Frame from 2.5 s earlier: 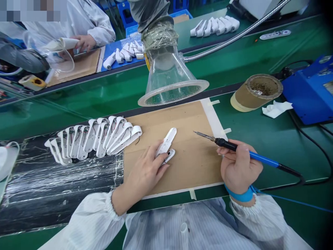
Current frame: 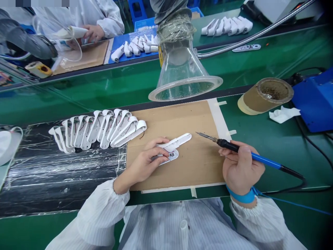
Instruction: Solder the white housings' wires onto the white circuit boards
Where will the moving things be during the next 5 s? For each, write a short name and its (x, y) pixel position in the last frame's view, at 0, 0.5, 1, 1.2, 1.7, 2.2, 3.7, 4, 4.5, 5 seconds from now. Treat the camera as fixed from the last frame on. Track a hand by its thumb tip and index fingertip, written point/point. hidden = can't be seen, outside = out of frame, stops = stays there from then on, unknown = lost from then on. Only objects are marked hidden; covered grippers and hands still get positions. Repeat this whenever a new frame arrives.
blue soldering iron: (252, 155) (246, 159) (228, 164) (227, 164) (226, 162) (226, 163) (232, 160) (231, 160) (226, 160) (226, 161)
left hand: (165, 157)/(168, 159) (169, 152)/(171, 158) (170, 152)/(171, 156) (171, 152)/(172, 156) (171, 152)/(172, 156) (171, 152)/(172, 156) (170, 152)/(172, 153) (169, 153)/(172, 157) stops
right hand: (245, 145)/(232, 144) (235, 151)/(224, 149) (212, 157)/(206, 157) (211, 157)/(205, 156) (211, 156)/(205, 156) (210, 155)/(205, 156) (218, 153)/(210, 153) (217, 152)/(209, 153) (212, 153)/(206, 155) (211, 154)/(205, 154)

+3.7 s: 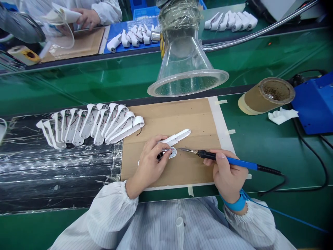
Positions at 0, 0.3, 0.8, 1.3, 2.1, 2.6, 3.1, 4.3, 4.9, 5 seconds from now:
blue soldering iron: (231, 160) (230, 161) (226, 160) (225, 161) (224, 161) (229, 161) (231, 162) (225, 164) (226, 169) (226, 169)
right hand: (217, 152)/(209, 153) (216, 151)/(208, 152) (211, 153)/(205, 154) (210, 153)/(203, 154) (209, 153)/(204, 154) (214, 153)/(206, 154) (217, 153)/(209, 154) (209, 156)/(203, 156) (209, 160)/(204, 158) (209, 160)/(203, 158)

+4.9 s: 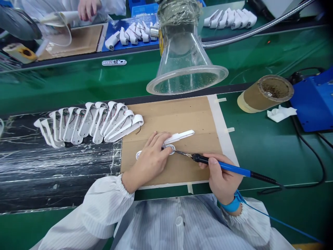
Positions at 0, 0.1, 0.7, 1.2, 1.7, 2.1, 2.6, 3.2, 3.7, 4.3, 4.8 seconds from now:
blue soldering iron: (225, 166) (225, 166) (223, 166) (225, 166) outside (329, 126) (298, 128) (301, 131) (274, 138) (252, 153) (253, 153)
white plastic housing: (173, 138) (173, 138) (175, 138) (174, 138) (174, 137) (170, 139) (161, 128) (81, 52) stops
white oval circuit board: (164, 151) (165, 151) (166, 151) (165, 151) (168, 149) (165, 154) (155, 157) hidden hidden hidden hidden
left hand: (166, 149)/(170, 153) (166, 149)/(170, 153) (168, 149)/(170, 152) (167, 149)/(169, 152) (165, 147)/(168, 151) (165, 149)/(170, 149) (158, 140)/(162, 133) (132, 93)/(133, 88) (172, 147)/(185, 138) (172, 150)/(187, 141) (177, 153)/(192, 146)
right hand: (208, 158)/(204, 156) (208, 158)/(203, 156) (205, 158)/(201, 155) (208, 157)/(204, 155) outside/(314, 123) (318, 113)/(318, 104) (288, 116)/(290, 107) (294, 119)/(303, 108) (264, 130)/(260, 123) (242, 144)/(232, 143) (243, 144)/(233, 142)

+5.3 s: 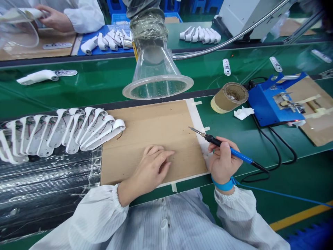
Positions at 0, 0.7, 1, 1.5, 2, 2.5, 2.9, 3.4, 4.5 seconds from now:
blue soldering iron: (230, 149) (239, 152) (248, 152) (250, 151) (241, 149) (212, 148) (212, 149) (213, 148) (258, 114)
left hand: (167, 160)/(176, 155) (172, 156)/(172, 160) (182, 141)/(182, 146) (217, 94)/(209, 106) (157, 141)/(158, 146) (156, 153)/(161, 151) (155, 153)/(160, 152) unknown
right hand: (224, 142)/(217, 139) (233, 143)/(226, 140) (244, 143)/(236, 139) (247, 143)/(238, 140) (233, 142)/(225, 140) (203, 142)/(197, 143) (204, 142)/(198, 144) (204, 142)/(198, 143) (275, 104)/(255, 115)

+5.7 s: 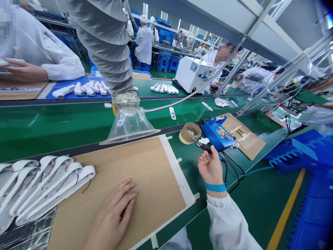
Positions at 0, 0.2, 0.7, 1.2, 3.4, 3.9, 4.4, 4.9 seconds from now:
blue soldering iron: (210, 151) (207, 151) (222, 144) (196, 160) hidden (185, 154) (191, 156) (191, 158)
white oval circuit board: (172, 112) (172, 112) (172, 112) (172, 112) hidden hidden (99, 123) (133, 179)
left hand: (132, 202)/(137, 199) (132, 203)/(137, 199) (128, 205)/(136, 201) (82, 128)/(90, 123) unknown
right hand: (212, 143)/(207, 152) (208, 143)/(205, 152) (215, 136)/(213, 138) (187, 152)/(188, 149) unknown

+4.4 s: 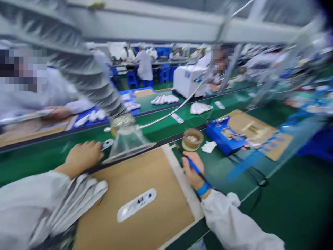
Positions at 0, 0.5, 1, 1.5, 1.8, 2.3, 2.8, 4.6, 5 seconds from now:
blue soldering iron: (193, 165) (192, 167) (194, 171) (193, 170) (190, 169) (190, 168) (187, 171) stops
white oval circuit board: (106, 145) (139, 193) (142, 196) (138, 202) stops
white oval circuit board: (177, 118) (177, 118) (177, 118) (177, 118) (177, 118) hidden hidden (105, 144) (96, 171)
white plastic housing: (83, 206) (83, 206) (83, 206) (83, 206) (87, 213) (84, 213) (69, 218) (64, 220) (64, 220)
left hand: (98, 153)/(96, 155) (133, 202)/(136, 193) (147, 219)/(144, 194) (131, 215)/(131, 196) (105, 206)/(103, 188) (97, 200)/(101, 190) (85, 204)/(91, 191) (118, 146)/(117, 141) (110, 171)/(114, 167)
right hand: (184, 159)/(181, 156) (184, 162)/(182, 159) (183, 164)/(182, 160) (183, 165)/(182, 160) (181, 166)/(181, 160) (181, 166)/(181, 158) (178, 166)/(179, 160) stops

